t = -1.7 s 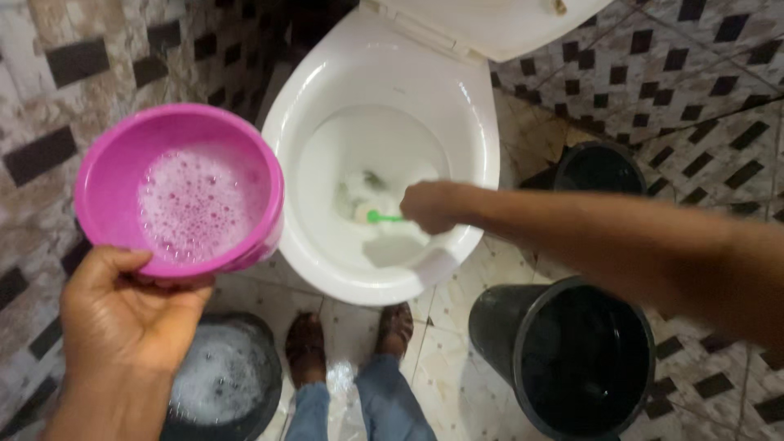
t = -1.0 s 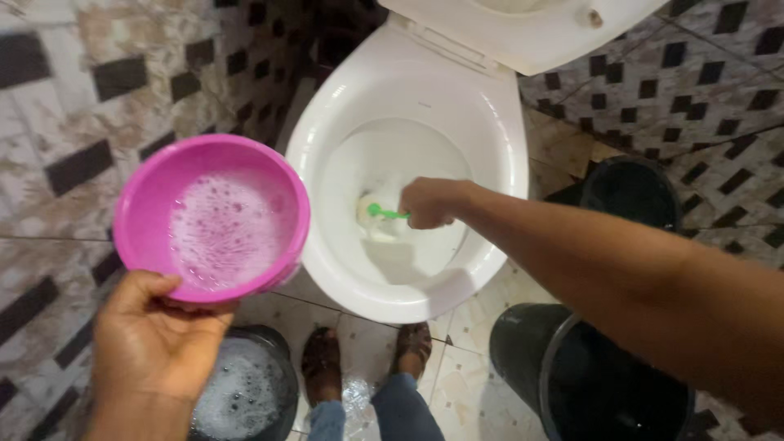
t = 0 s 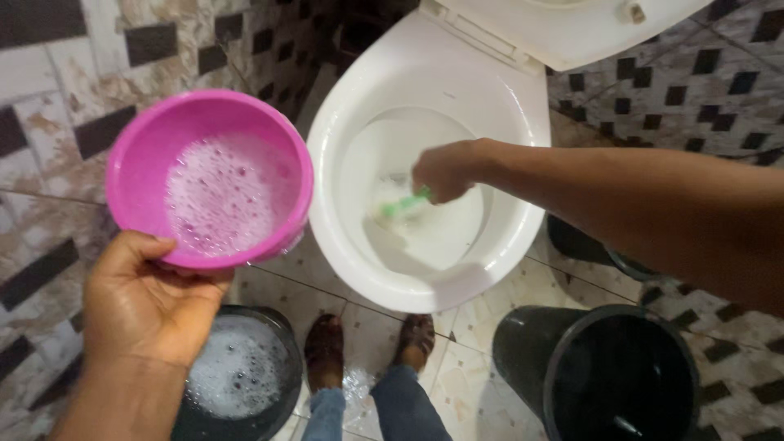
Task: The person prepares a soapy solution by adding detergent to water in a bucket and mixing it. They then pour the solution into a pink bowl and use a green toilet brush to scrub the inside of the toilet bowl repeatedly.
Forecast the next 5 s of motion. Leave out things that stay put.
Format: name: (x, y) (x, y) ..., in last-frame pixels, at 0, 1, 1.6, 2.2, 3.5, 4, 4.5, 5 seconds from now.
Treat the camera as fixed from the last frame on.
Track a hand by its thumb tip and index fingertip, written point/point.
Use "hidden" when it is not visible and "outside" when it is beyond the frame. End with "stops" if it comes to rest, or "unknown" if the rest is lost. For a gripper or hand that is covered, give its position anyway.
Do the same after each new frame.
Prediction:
pink plastic bowl: (211, 180) (211, 175) (223, 168) (207, 157) (202, 188) (197, 210) (217, 181) (237, 209)
green toilet brush: (408, 202) (414, 216) (405, 215) (396, 209) (378, 217) (414, 196) (418, 210) (435, 205)
left hand: (177, 233)/(174, 196) (166, 230)/(171, 199) (175, 221)/(177, 204) (167, 214)/(166, 201) (159, 247)/(150, 241) (143, 262)/(150, 224) (179, 240)/(181, 194) (181, 275)/(181, 255)
right hand: (449, 197)/(446, 201) (442, 230)/(443, 231) (425, 239)/(426, 240) (416, 239)/(418, 241) (379, 247)/(383, 243) (418, 196)/(419, 201) (417, 196)/(420, 196) (486, 236)/(466, 216)

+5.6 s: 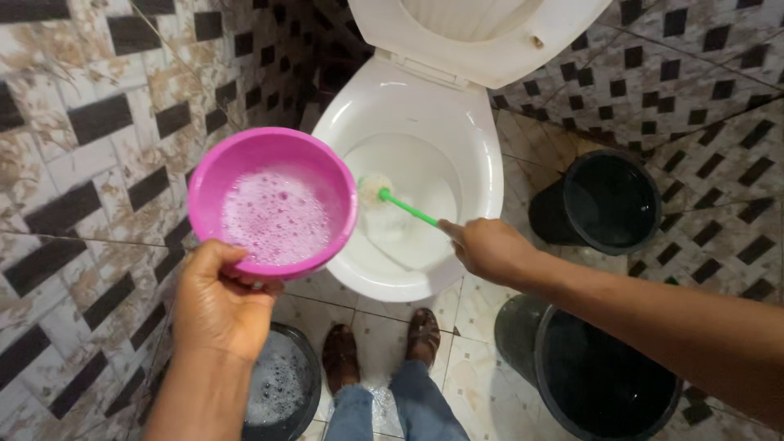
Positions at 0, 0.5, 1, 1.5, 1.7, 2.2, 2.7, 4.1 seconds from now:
pink plastic bowl: (273, 202) (339, 218) (316, 232) (287, 235) (298, 222) (303, 222) (295, 227) (295, 178)
green toilet brush: (410, 209) (433, 224) (421, 238) (377, 232) (483, 243) (485, 176) (481, 163) (407, 167)
left hand: (232, 245)/(222, 244) (331, 218)/(308, 220) (288, 230)/(272, 231) (252, 249)/(237, 259) (257, 233)/(242, 239) (263, 234)/(246, 235) (255, 242)/(236, 244) (271, 170)/(256, 178)
right hand: (463, 246)/(450, 232) (457, 230)/(447, 238) (459, 258)/(445, 253) (407, 273)/(410, 271) (530, 241)/(523, 238) (541, 198)/(546, 198) (527, 176)/(533, 177) (424, 193)/(415, 182)

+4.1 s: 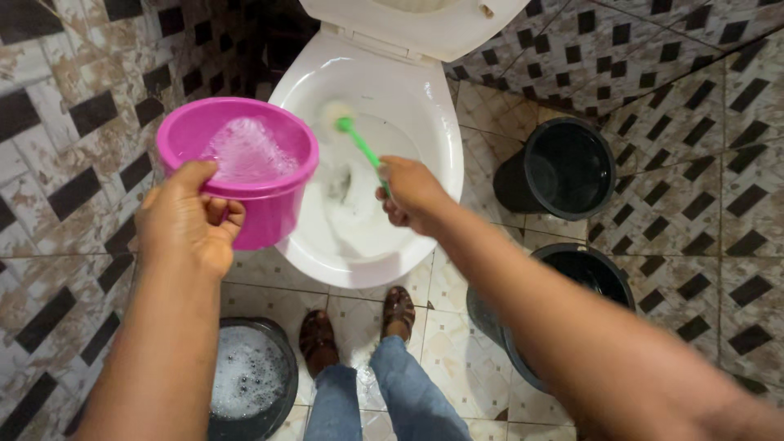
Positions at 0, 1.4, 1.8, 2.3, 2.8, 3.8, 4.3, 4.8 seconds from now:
pink plastic bowl: (240, 167) (214, 168) (191, 183) (187, 188) (199, 181) (199, 192) (185, 199) (195, 213)
green toilet brush: (363, 146) (389, 145) (372, 170) (400, 168) (403, 192) (354, 181) (365, 206) (372, 189)
left hand: (212, 161)/(198, 170) (176, 204)/(161, 214) (163, 221)/(160, 211) (157, 237)/(152, 214) (169, 222)/(166, 214) (170, 231)/(168, 221) (156, 241)/(156, 228) (164, 259)/(163, 241)
right hand: (382, 171)/(373, 161) (416, 143)/(428, 147) (387, 173)/(385, 176) (442, 159)/(435, 156) (446, 181)/(430, 181) (386, 196)/(387, 197) (389, 215)/(397, 218) (395, 207)/(401, 209)

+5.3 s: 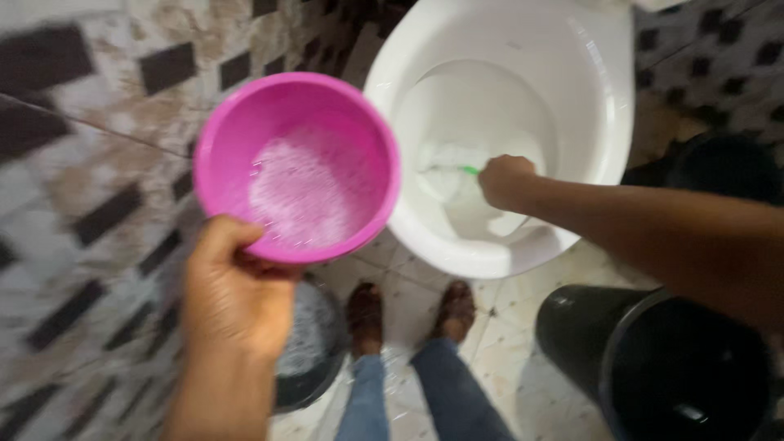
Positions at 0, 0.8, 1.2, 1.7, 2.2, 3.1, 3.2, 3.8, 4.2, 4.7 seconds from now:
pink plastic bowl: (298, 168) (270, 179) (274, 176) (266, 175) (289, 160) (276, 165) (281, 162) (284, 148) (267, 144) (285, 140)
green toilet brush: (467, 170) (432, 200) (433, 166) (444, 170) (450, 172) (432, 148) (435, 146) (429, 145) (472, 121) (493, 91)
left hand: (246, 224)/(240, 217) (218, 239)/(202, 232) (222, 236)/(209, 210) (228, 228)/(224, 196) (225, 220)/(213, 202) (220, 228)/(207, 204) (221, 225)/(210, 208) (226, 211)/(221, 186) (208, 205)/(219, 169) (223, 205)/(234, 162)
right hand: (495, 190)/(501, 190) (454, 234)/(458, 237) (444, 161)/(448, 167) (457, 160)/(463, 163) (449, 180)/(454, 182) (432, 191)/(427, 198) (435, 174)/(431, 183) (434, 174)/(432, 178) (496, 150)/(489, 150) (512, 106)/(508, 111)

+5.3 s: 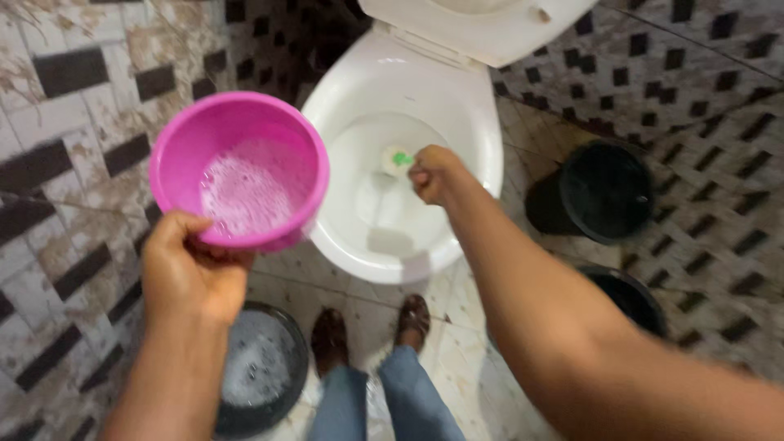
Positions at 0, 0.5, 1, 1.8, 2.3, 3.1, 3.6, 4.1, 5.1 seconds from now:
pink plastic bowl: (241, 172) (246, 147) (237, 145) (199, 149) (214, 120) (199, 143) (200, 149) (208, 165) (286, 73)
green toilet brush: (404, 159) (401, 165) (361, 202) (347, 164) (330, 157) (355, 140) (370, 151) (340, 178) (359, 125)
left hand: (200, 221)/(192, 224) (208, 189)/(190, 198) (200, 187)/(185, 199) (168, 182)/(150, 164) (173, 159)/(156, 169) (162, 186)/(146, 196) (165, 189)/(150, 192) (169, 208)/(153, 218) (260, 24)/(244, 44)
right hand: (413, 160)/(416, 159) (409, 175)/(411, 174) (376, 240)/(375, 250) (341, 204)/(348, 215) (326, 195)/(332, 215) (342, 171)/(351, 188) (359, 172)/(359, 190) (343, 229)/(355, 227) (373, 167)/(376, 197)

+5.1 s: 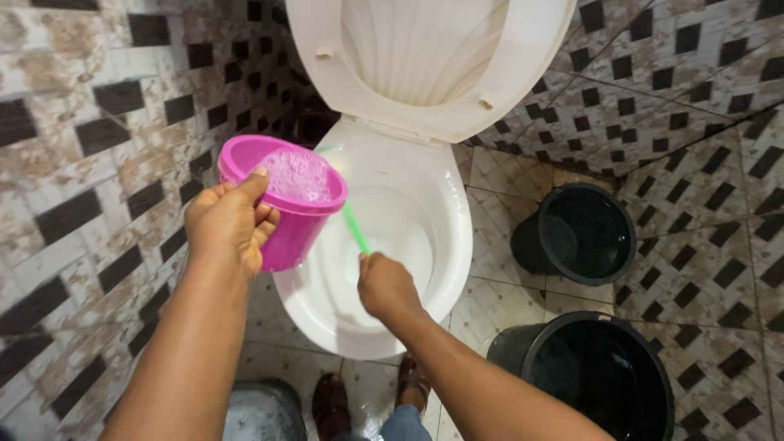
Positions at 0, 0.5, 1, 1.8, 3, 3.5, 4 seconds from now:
pink plastic bowl: (284, 198) (281, 198) (299, 199) (322, 195) (325, 213) stops
green toilet brush: (350, 220) (364, 215) (366, 218) (433, 193) (451, 220) (453, 230) (457, 210)
left hand: (263, 170)/(253, 185) (268, 163)/(257, 175) (279, 161)/(264, 174) (289, 171)/(279, 181) (292, 194)/(281, 204) (292, 199)/(282, 209) (293, 202)/(280, 211)
right hand: (364, 253)/(372, 276) (388, 251)/(393, 276) (381, 255)/(391, 275) (465, 226)/(476, 246) (440, 238)/(429, 266) (443, 254)/(433, 280) (469, 261)/(473, 264)

